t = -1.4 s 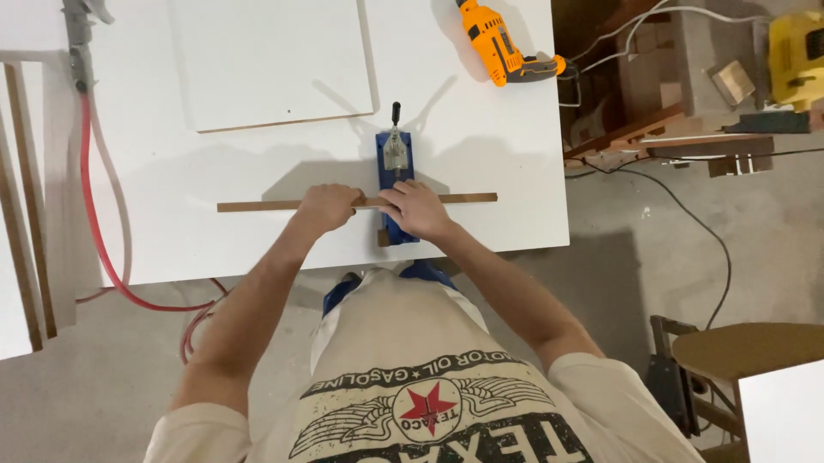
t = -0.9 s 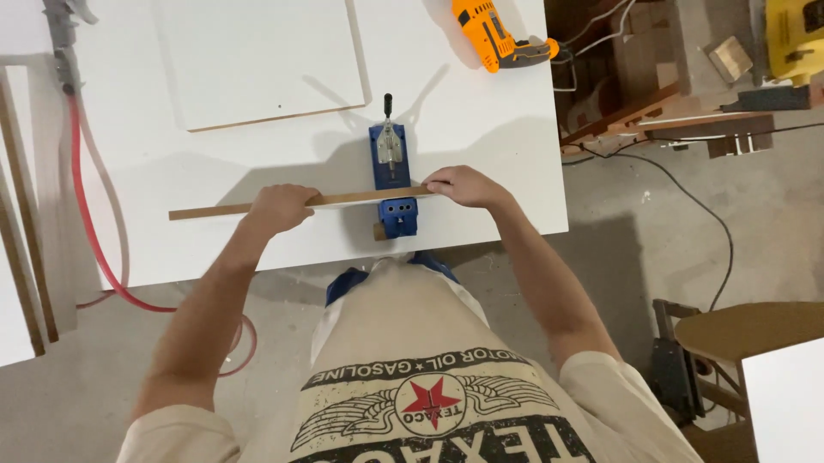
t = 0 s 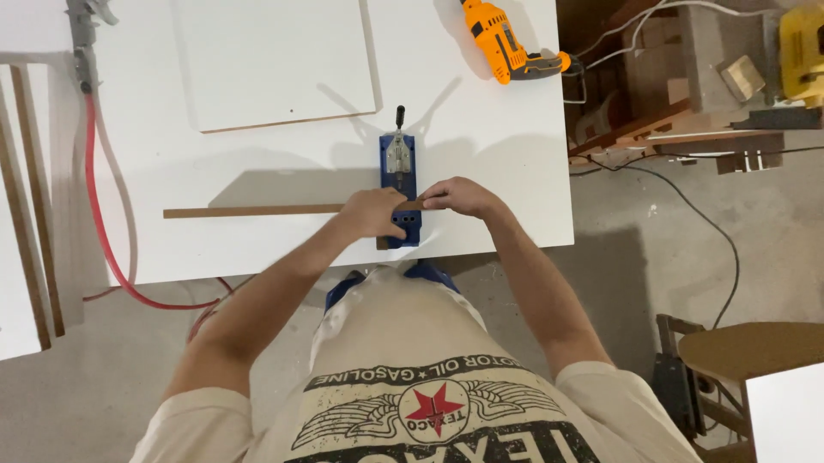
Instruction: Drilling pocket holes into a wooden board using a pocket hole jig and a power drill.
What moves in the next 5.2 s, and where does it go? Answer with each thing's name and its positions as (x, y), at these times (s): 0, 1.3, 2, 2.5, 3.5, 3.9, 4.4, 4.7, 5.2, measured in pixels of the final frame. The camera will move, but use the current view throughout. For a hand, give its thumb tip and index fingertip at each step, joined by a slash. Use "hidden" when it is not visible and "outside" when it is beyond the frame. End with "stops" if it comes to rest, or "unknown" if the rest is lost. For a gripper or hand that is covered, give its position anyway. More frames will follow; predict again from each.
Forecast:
right hand: (421, 205)/(420, 200) (402, 166)/(398, 187) (408, 185)/(409, 190) (417, 159)/(418, 171) (410, 178)/(415, 191) (410, 177)/(418, 190) (403, 174)/(413, 179) (395, 165)/(391, 146) (411, 161)/(415, 188)

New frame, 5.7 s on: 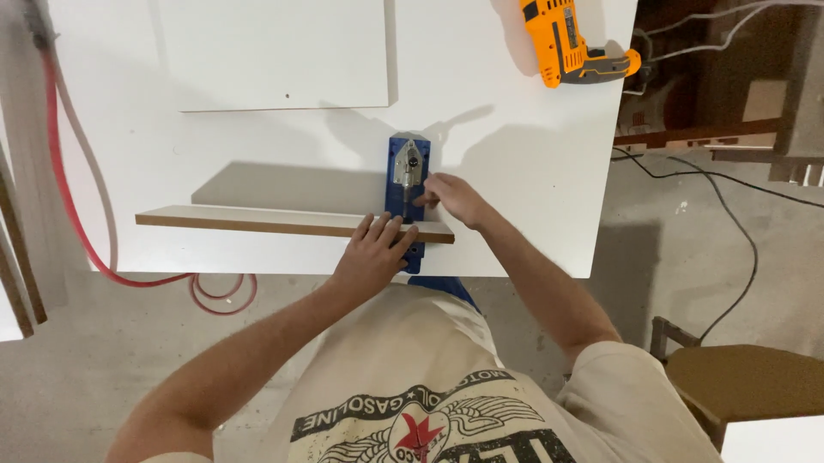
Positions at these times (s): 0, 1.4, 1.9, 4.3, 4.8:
narrow white board with brown edge: (295, 224) (290, 214) (291, 199) stops
left hand: (403, 262)/(418, 230) (401, 252)/(411, 220) (399, 257)/(407, 217) (622, 298)/(601, 285) (517, 403)/(508, 403)
right hand: (424, 183)/(422, 200) (424, 224)/(429, 203) (518, 272)/(531, 259) unknown

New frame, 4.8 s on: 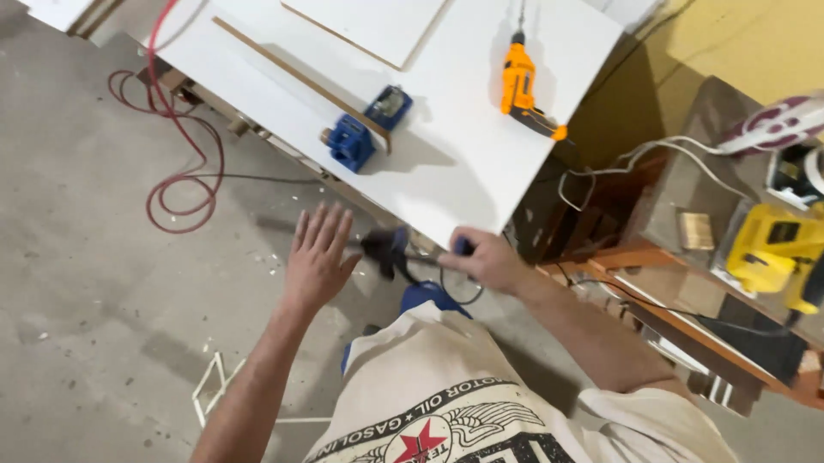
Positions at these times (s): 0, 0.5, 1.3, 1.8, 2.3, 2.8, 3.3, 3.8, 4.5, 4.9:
narrow white board with brown edge: (304, 81) (304, 81) (308, 84) (299, 95) (287, 93) stops
black and blue bar clamp: (409, 252) (327, 182) (290, 195) (325, 218) (330, 204) (334, 201) (341, 213) (335, 207) stops
left hand: (360, 256)/(354, 220) (295, 203)/(292, 205) (326, 135)/(349, 102) (337, 159)/(371, 130) (328, 156)/(361, 128) (330, 154)/(362, 124) (331, 156)/(363, 125) (327, 166)/(360, 119) (320, 179)/(359, 125) (320, 179)/(359, 127)
right hand: (441, 264)/(453, 257) (333, 197)/(318, 178) (277, 201)/(279, 213) (315, 230)/(324, 235) (324, 213)/(323, 211) (327, 214)/(328, 220) (328, 222)/(338, 234) (331, 199)/(338, 217) (322, 195)/(328, 209) (324, 208)/(322, 215)

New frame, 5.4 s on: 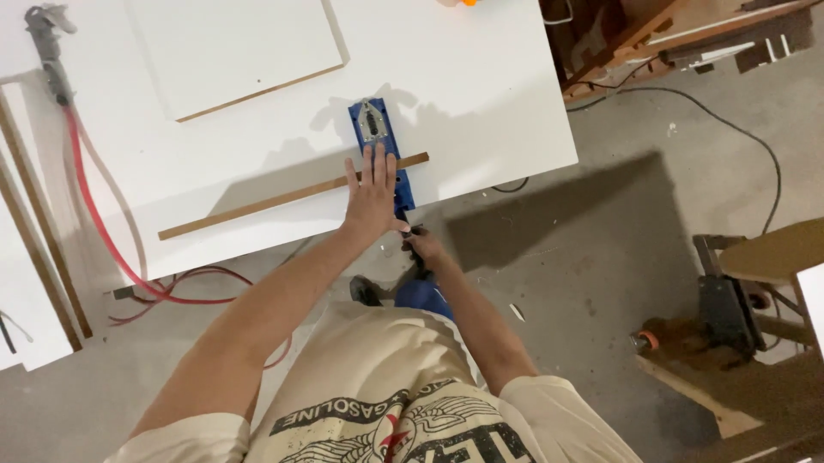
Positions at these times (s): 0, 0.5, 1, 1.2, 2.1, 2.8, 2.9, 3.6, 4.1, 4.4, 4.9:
left hand: (409, 231)/(391, 157) (408, 230)/(390, 156) (394, 212)/(399, 156) (393, 211)/(400, 156) (395, 211)/(399, 153) (380, 159)/(371, 167) (394, 158)/(383, 163) (396, 165)/(386, 167) (385, 164)/(386, 166) (382, 175)/(380, 170) (367, 178)/(364, 176)
right hand: (402, 235)/(405, 232) (397, 237)/(402, 244) (388, 245)/(414, 245) (389, 243)/(413, 243) (393, 241)/(412, 245) (390, 135)/(387, 115) (373, 134)/(365, 105) (362, 100)/(374, 92) (411, 171)/(407, 159) (412, 171)/(413, 164) (414, 171)/(415, 165)

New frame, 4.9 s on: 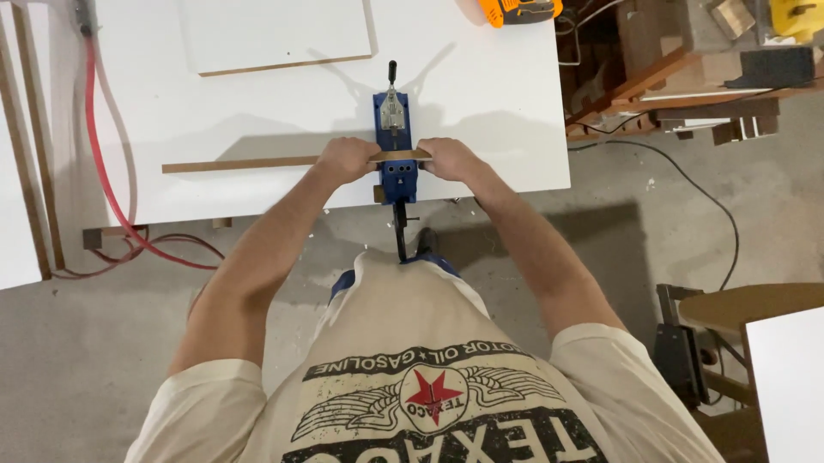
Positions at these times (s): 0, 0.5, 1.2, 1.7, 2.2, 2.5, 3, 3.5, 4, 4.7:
orange power drill: (500, 8) (500, 8) (500, 8) (500, 8) (500, 8) (500, 8) (500, 8) (500, 8) (500, 8) outside
left hand: (375, 164)/(372, 162) (395, 155)/(389, 157) (400, 157)/(383, 150) (398, 155)/(387, 157) (441, 246)/(443, 213) (360, 245)/(354, 250) (344, 272)/(339, 284) (352, 266)/(349, 274) (381, 242)/(378, 246) (407, 246)/(407, 254)
right hand: (422, 165)/(424, 161) (411, 148)/(418, 153) (378, 103)/(375, 106) (439, 156)/(430, 137) (439, 187)/(398, 210) (408, 207)/(409, 186) (378, 240)/(390, 242) (400, 248)/(399, 251) (488, 90)/(495, 97) (491, 1)/outside

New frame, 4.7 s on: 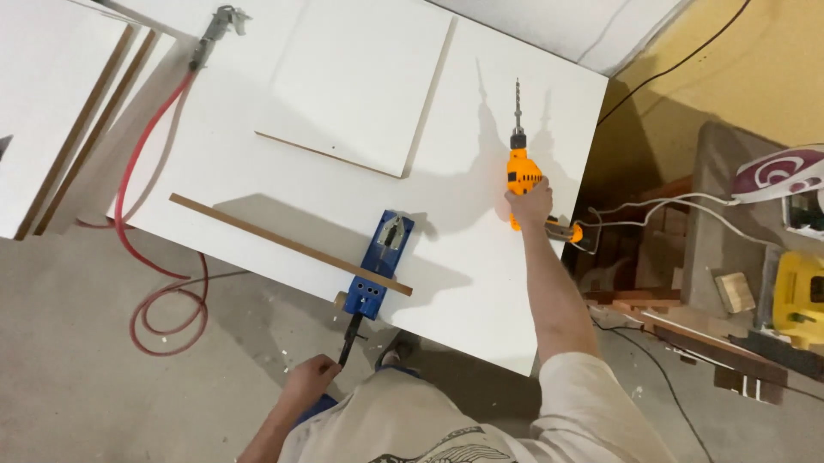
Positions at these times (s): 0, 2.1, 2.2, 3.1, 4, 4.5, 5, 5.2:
orange power drill: (525, 188) outside outside (314, 402) (327, 397) (334, 402) stops
left hand: (338, 365)/(336, 371) outside outside (347, 398)/(365, 350) (355, 394)/(376, 347) (352, 402)/(378, 356) (344, 407)/(383, 361) (341, 404)/(381, 363)

